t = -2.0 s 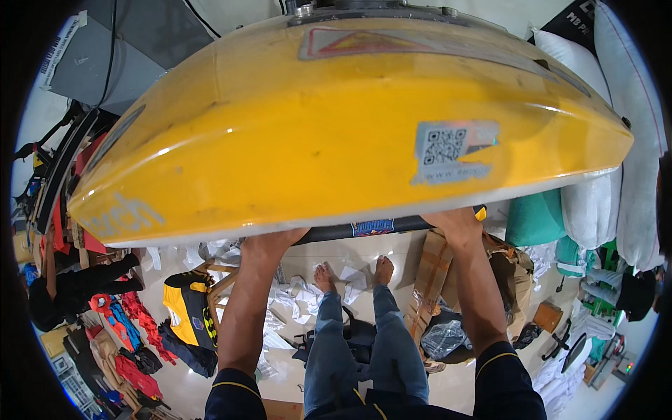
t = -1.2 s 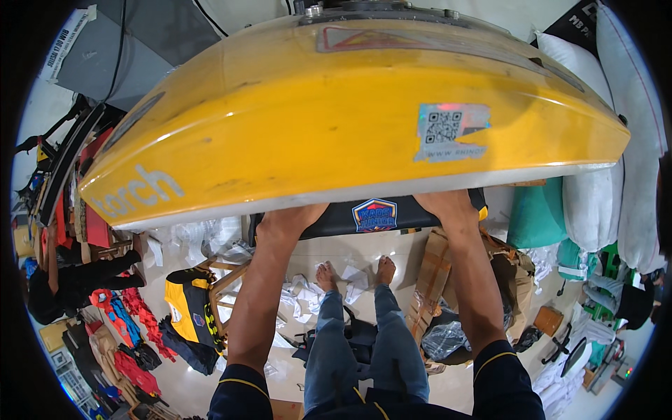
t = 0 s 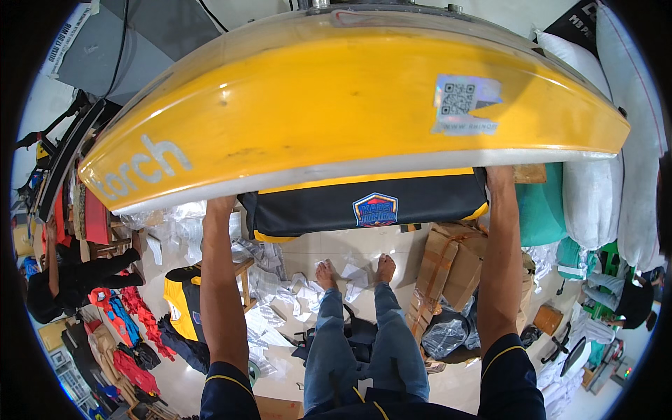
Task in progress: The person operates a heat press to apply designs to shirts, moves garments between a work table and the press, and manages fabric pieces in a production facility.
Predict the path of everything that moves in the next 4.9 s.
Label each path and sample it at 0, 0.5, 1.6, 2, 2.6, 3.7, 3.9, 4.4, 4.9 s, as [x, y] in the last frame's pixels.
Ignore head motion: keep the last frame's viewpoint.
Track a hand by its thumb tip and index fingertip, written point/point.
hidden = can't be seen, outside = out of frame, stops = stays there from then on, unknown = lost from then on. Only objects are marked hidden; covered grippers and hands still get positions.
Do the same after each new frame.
yellow and black jersey: [370, 197] [370, 195] [449, 191] [372, 210] stops
small transfer label: hidden hidden [510, 97] [510, 97] [516, 106] [482, 203] [434, 218] hidden hidden
left hand: [237, 161]/[232, 150] [236, 151]/[235, 140] [319, 169]/[308, 144] [252, 205]/[243, 195] [243, 215]/[235, 204] [444, 203]/[436, 191] [401, 200]/[397, 190] [366, 167]/[368, 151] [368, 164]/[352, 146]
right hand: [486, 121]/[486, 114] [486, 121]/[484, 115] [496, 124]/[493, 115] [507, 110]/[501, 93] [512, 115]/[507, 105] [475, 212]/[445, 201] [465, 211]/[445, 186] [394, 161]/[392, 157] [415, 118]/[421, 107]

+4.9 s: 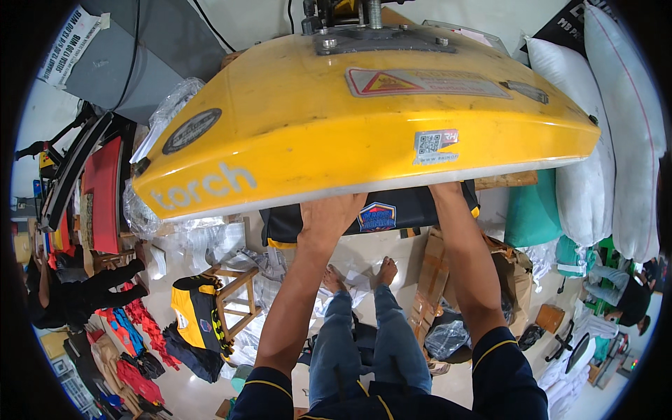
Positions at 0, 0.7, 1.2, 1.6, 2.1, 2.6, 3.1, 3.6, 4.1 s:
left hand: [368, 176]/[354, 160] [361, 184]/[353, 168] [363, 198]/[351, 172] [360, 190]/[351, 175] [362, 194]/[353, 173] [363, 196]/[352, 173] [357, 191]/[348, 171] [332, 217]/[305, 187] [269, 352]/[250, 335]
right hand: [409, 131]/[415, 121] [376, 182]/[383, 164] [374, 184]/[379, 165] [374, 187]/[380, 169] [375, 186]/[382, 169] [376, 186]/[382, 168] [375, 181]/[384, 162] [400, 207]/[402, 183] unknown

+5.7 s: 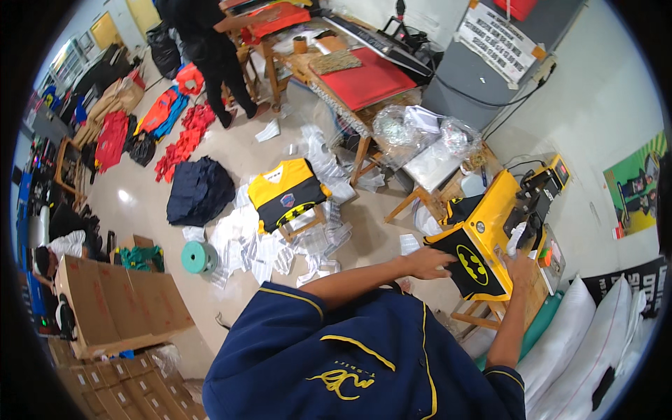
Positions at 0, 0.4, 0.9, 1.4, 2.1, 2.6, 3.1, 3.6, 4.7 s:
yellow heat press head with lever: [499, 229] [501, 227] [506, 228] [518, 223] [518, 219] [539, 214] [531, 227] [520, 228] [520, 228]
left hand: [447, 278]/[453, 261] [389, 277]/[383, 268] [481, 237]/[479, 229] [521, 263]/[517, 256] [520, 271]/[516, 256] [590, 217]/[589, 192] [484, 165]/[475, 143] [396, 240]/[394, 233] [388, 264]/[382, 260]
right hand: [505, 256]/[515, 253] [505, 258]/[511, 254] [498, 260]/[505, 261] [497, 261]/[501, 256] [497, 265]/[498, 263] [581, 211]/[587, 211] [614, 181]/[625, 170] [514, 305]/[512, 306] [497, 236]/[505, 229]

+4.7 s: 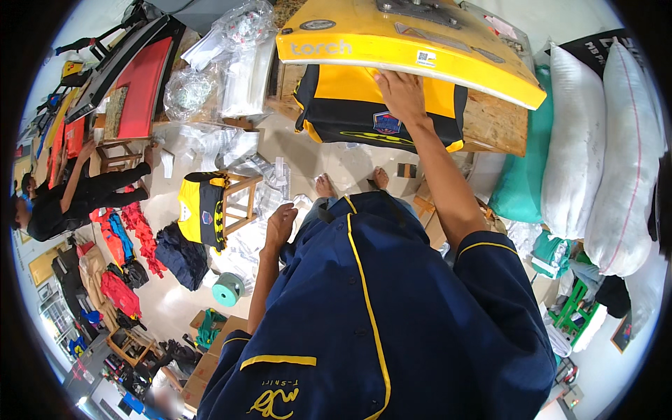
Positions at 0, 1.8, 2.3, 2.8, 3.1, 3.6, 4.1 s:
yellow heat press head with lever: [412, 40] [381, 37] [376, 59] [360, 44] [378, 54] [374, 58] [372, 59]
left hand: [294, 211]/[290, 206] [279, 216]/[277, 213] [257, 131]/[259, 122] [475, 123]/[459, 92] [421, 140]/[426, 119] [418, 127]/[425, 108] [417, 114]/[424, 102]
right hand: [381, 79]/[387, 61] outside unknown

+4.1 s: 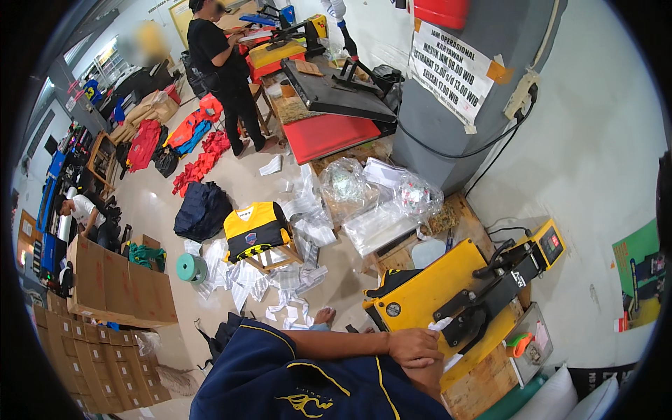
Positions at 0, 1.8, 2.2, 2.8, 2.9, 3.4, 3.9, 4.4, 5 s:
yellow and black jersey: [393, 282] [393, 282] [393, 282] [417, 331] [416, 329] [320, 315] [235, 208] [262, 245] [266, 244]
yellow heat press head with lever: [446, 304] [446, 308] [462, 307] [484, 305] [484, 305] [484, 305] [484, 305] [484, 305] hidden
left hand: [431, 361]/[440, 358] [428, 369]/[449, 347] [360, 303]/[366, 289] [370, 304]/[373, 297] [367, 304]/[368, 298] [271, 278]/[278, 281] [199, 222]/[201, 230] [234, 270]/[236, 276] [240, 266]/[238, 272]
right hand: [403, 353]/[412, 341] [523, 347]/[546, 332] unknown

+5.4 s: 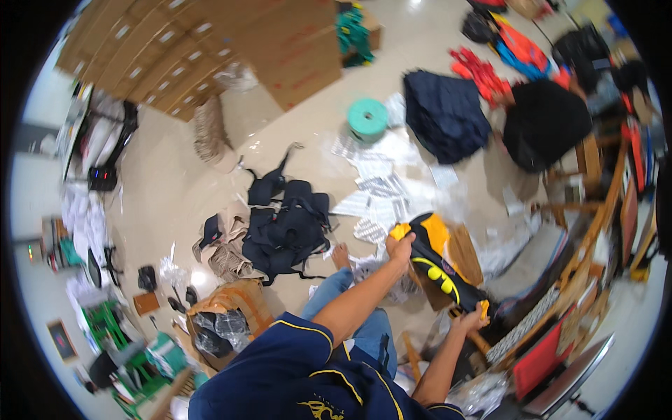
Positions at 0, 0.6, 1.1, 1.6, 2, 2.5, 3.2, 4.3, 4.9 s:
yellow and black jersey: [439, 262] [251, 157] [144, 160] [104, 165] [86, 149] [84, 113] [103, 47] [158, 4] outside
stack of yellow and black jerseys: [439, 266] [237, 157] [133, 160] [97, 165] [81, 149] [81, 113] [100, 48] [157, 5] outside
left hand: [412, 234]/[402, 227] [217, 186]/[219, 185] [136, 205]/[140, 219] [99, 198]/[99, 204] [80, 175]/[80, 179] [76, 134]/[75, 136] [96, 49]/[97, 49] [145, 13]/[150, 13] [138, 17]/[139, 18]
right hand: [478, 303]/[482, 307] [310, 115]/[318, 107] [157, 104]/[161, 95] [113, 125]/[115, 120] [92, 118]/[95, 112] [93, 89]/[96, 85] [111, 32]/[114, 29] [152, 4]/[152, 2] outside

